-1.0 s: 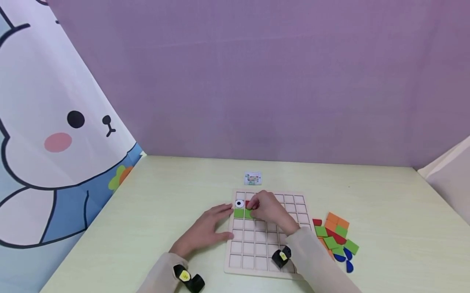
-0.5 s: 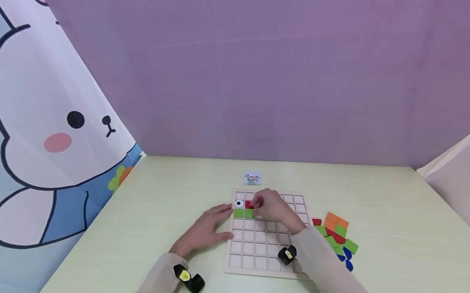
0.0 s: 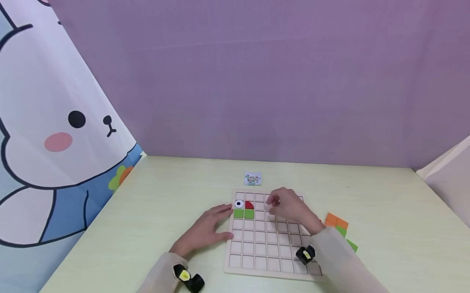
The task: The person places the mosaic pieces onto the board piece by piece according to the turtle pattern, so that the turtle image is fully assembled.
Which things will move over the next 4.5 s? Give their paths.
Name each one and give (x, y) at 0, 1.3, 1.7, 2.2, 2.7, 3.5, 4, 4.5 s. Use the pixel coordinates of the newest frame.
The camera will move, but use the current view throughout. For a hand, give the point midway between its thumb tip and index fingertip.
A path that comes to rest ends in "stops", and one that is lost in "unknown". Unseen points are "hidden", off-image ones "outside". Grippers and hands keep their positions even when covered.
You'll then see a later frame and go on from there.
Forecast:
green square tile: (320, 233) (320, 233) (319, 231) (321, 231) (321, 231) (313, 222) (299, 219) (286, 217)
right hand: (267, 209) (316, 225) (318, 232) (318, 234) (319, 233) (310, 224) (296, 221) (284, 219)

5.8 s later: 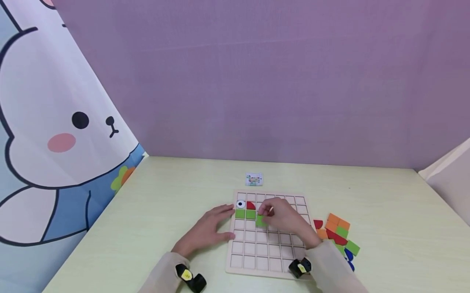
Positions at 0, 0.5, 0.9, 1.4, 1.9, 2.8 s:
green square tile: (261, 221) (252, 223) stops
right hand: (259, 219) (250, 221) (250, 223) (247, 224) (248, 222) (269, 220)

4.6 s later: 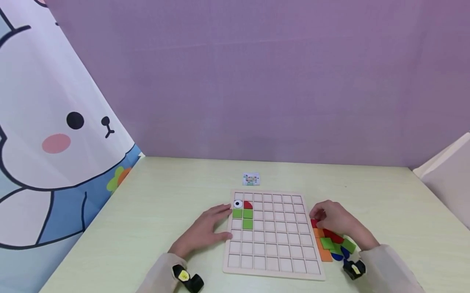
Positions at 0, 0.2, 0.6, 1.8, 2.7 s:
red quarter-circle tile: (314, 223) (315, 225) (317, 227) (307, 222) (280, 225)
right hand: (312, 223) (314, 226) (314, 229) (305, 223) (279, 227)

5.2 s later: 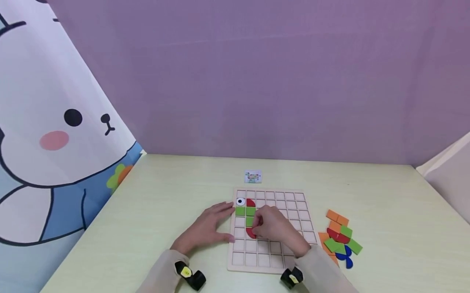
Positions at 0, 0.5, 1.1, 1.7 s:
right hand: (250, 233) (251, 233) (263, 233) (286, 230)

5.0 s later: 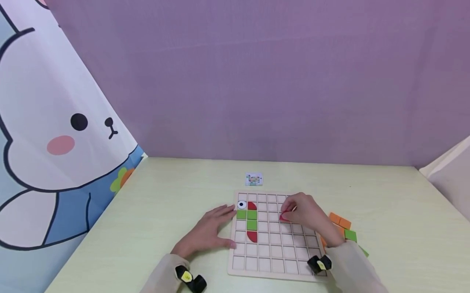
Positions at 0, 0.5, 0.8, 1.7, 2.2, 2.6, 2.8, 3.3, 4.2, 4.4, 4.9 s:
red quarter-circle tile: (284, 216) (274, 215) (268, 214) (263, 216) stops
right hand: (281, 216) (272, 213) (266, 212) (261, 215) (264, 213) (274, 211) (281, 212) (301, 214) (331, 228) (334, 230) (338, 235)

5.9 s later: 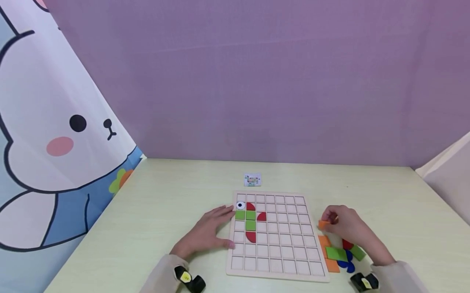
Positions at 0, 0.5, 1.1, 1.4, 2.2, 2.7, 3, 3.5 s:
orange square tile: (324, 225) (307, 222) (289, 222) (279, 223) (263, 226) stops
right hand: (322, 227) (305, 224) (287, 223) (278, 223) (263, 224) (261, 224) (260, 226) (272, 219)

